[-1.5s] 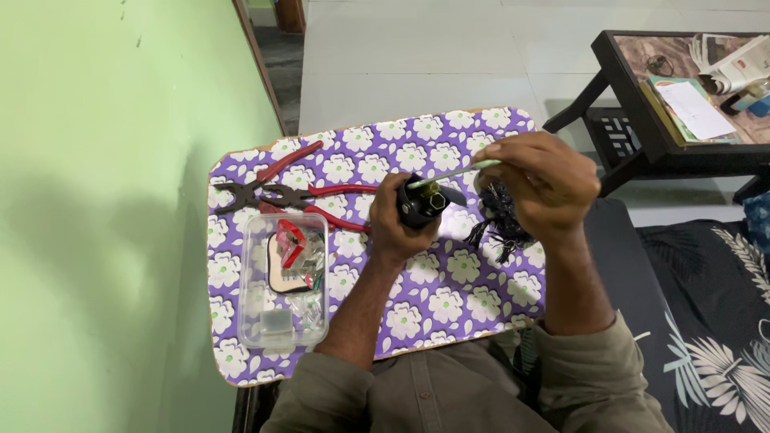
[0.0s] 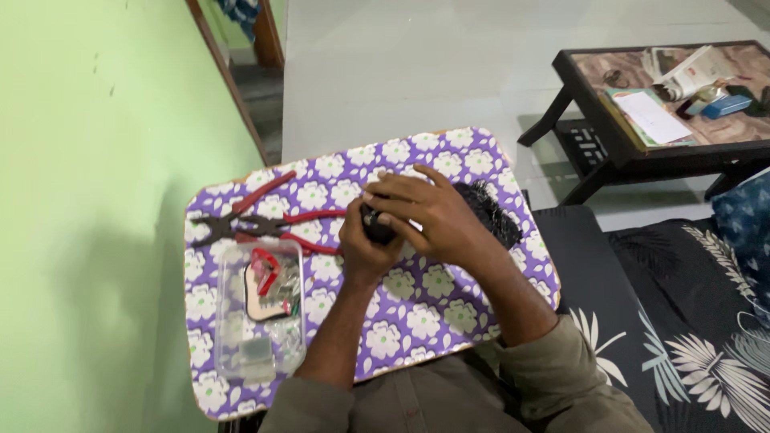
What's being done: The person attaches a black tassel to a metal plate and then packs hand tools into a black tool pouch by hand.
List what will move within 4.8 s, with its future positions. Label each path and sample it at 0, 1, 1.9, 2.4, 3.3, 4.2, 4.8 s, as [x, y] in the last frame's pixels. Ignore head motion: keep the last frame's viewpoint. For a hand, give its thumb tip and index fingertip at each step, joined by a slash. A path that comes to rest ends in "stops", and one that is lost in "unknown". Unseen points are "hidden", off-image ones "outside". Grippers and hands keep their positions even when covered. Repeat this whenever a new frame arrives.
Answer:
black tool pouch: [379, 223] [385, 214] [384, 216] [389, 214] [403, 220] [403, 229] [402, 226]
left hand: [407, 220]/[374, 196] [404, 221]/[371, 192] [407, 223]/[373, 195] [410, 223]/[378, 192] [423, 230]/[409, 203] [412, 215]/[409, 212] [408, 209]/[406, 210]
right hand: [383, 221]/[366, 200] [418, 179]/[409, 140] [396, 230]/[402, 199] [395, 232]/[390, 195] [433, 211]/[413, 180] [423, 188]/[412, 175] [419, 193]/[415, 184]

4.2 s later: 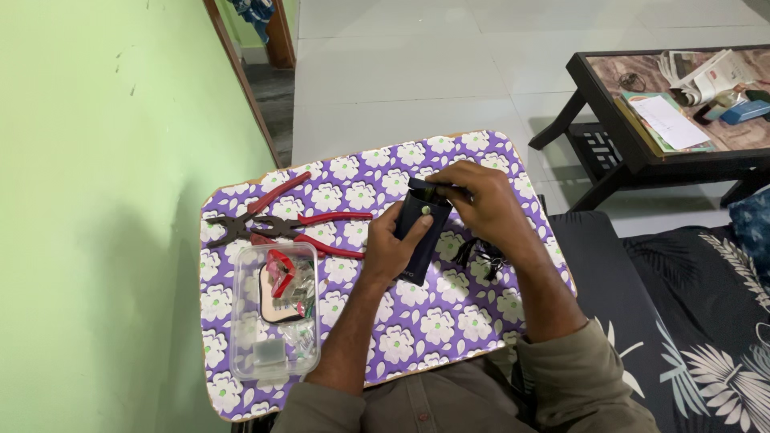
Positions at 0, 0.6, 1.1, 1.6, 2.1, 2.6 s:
right hand: [442, 191]/[431, 178] [437, 196]/[434, 187] [424, 201]/[433, 165] [424, 206]/[436, 170] [424, 213]/[424, 194] [423, 218]/[424, 201]

